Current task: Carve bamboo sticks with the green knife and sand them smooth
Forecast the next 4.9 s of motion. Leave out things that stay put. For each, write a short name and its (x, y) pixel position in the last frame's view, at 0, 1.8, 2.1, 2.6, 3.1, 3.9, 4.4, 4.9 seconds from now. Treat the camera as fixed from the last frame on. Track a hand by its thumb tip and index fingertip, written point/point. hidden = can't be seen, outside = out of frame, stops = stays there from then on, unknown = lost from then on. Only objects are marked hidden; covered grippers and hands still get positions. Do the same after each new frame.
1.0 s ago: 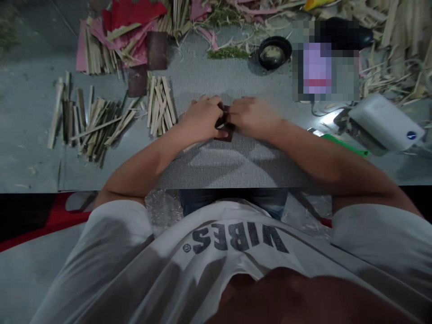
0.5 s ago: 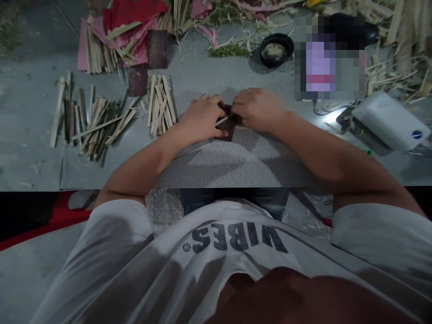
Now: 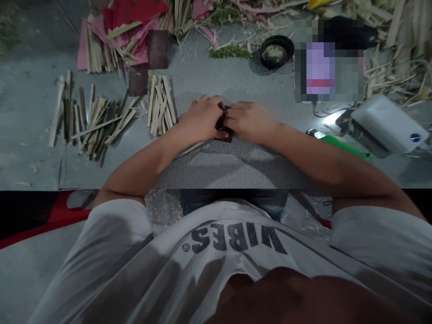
thin bamboo stick: (206, 140) hidden (272, 138) (270, 139) (245, 128) (233, 123) (234, 121) (235, 119)
left hand: (224, 134)/(224, 126) (226, 136)/(226, 120) (229, 138)/(226, 117) (230, 138)/(227, 116) (233, 138)/(233, 117) (232, 140)/(232, 123) (228, 139)/(226, 125) (230, 138)/(227, 125)

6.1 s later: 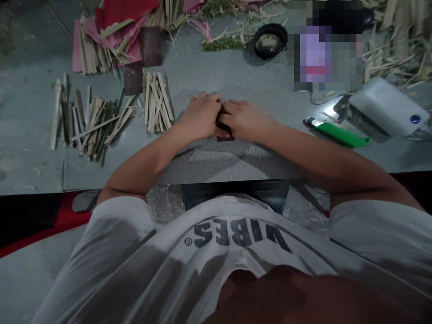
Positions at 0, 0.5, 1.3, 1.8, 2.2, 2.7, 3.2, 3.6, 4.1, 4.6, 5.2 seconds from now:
thin bamboo stick: hidden (240, 117) (236, 117) (236, 114) (233, 117) (232, 118) (232, 118) (235, 114) (228, 118) (210, 140) (230, 123)
left hand: (226, 134)/(221, 120) (227, 133)/(229, 115) (227, 134)/(229, 115) (228, 134)/(228, 117) (227, 135)/(230, 118) (226, 135)/(226, 118) (227, 133)/(226, 120) (226, 133)/(226, 120) (226, 134)/(226, 121) stops
right hand: (227, 123)/(221, 124) (267, 93)/(263, 96) (251, 115)/(241, 119) (248, 114)/(240, 117) (246, 119)/(236, 122) (240, 121)/(232, 122) (242, 117)/(236, 119) (242, 116)/(237, 118) (239, 118)/(236, 121) (238, 125)/(232, 127) (235, 119)/(230, 123)

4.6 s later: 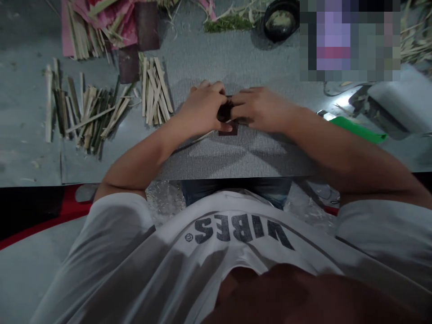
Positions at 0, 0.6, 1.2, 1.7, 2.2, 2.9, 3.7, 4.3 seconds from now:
thin bamboo stick: (211, 133) (233, 115) (237, 117) (231, 116) (203, 137) (200, 138) (238, 111) (243, 100)
left hand: (230, 126)/(229, 114) (229, 127)/(231, 113) (228, 127)/(231, 108) (229, 127)/(232, 112) (228, 128)/(225, 115) (226, 130)/(223, 115) (228, 123)/(232, 107) (214, 121)/(221, 104)
right hand: (241, 117)/(235, 120) (239, 111)/(232, 115) (242, 117)/(240, 118) (239, 115)/(234, 120) (239, 115)/(234, 120) (235, 119)/(230, 123) (244, 110)/(241, 112) (262, 100)/(263, 98)

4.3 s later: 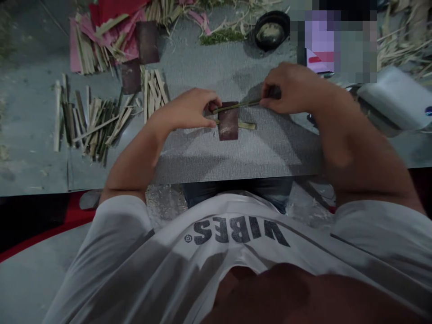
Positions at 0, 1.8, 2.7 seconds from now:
thin bamboo stick: (240, 105) (250, 93) (251, 96)
dark brown sandpaper piece: (229, 121) (239, 115) (233, 111)
left hand: (213, 126)/(219, 110) (225, 115)/(225, 105) (213, 117)/(227, 104)
right hand: (257, 105)/(259, 103) (254, 99)/(247, 103) (240, 126)/(245, 108)

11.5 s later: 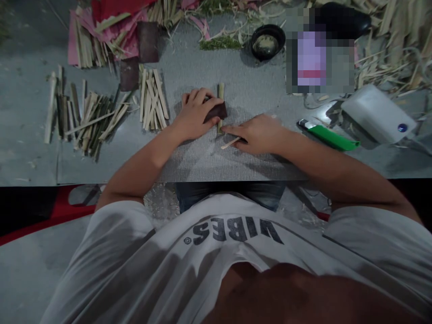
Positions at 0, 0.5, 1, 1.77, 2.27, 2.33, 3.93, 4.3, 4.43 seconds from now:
thin bamboo stick: (240, 140) (248, 112) (243, 123) (241, 130) (238, 132) (238, 132) (238, 130) (240, 131) (237, 122)
dark brown sandpaper piece: (216, 112) (218, 124) (221, 124) (222, 126) (220, 123) stops
short greenish bamboo strip: (221, 109) (225, 122) stops
left hand: (220, 120)/(222, 103) (220, 134)/(227, 119) (223, 135)/(230, 121) (226, 135)/(228, 126) (227, 133)/(227, 123) (226, 133)/(227, 123) (225, 128)/(230, 122) (229, 126)/(230, 122) (229, 124)/(230, 122)
right hand: (233, 144)/(222, 129) (246, 119)/(240, 111) (234, 130)/(235, 121) (238, 131)/(227, 132) unknown

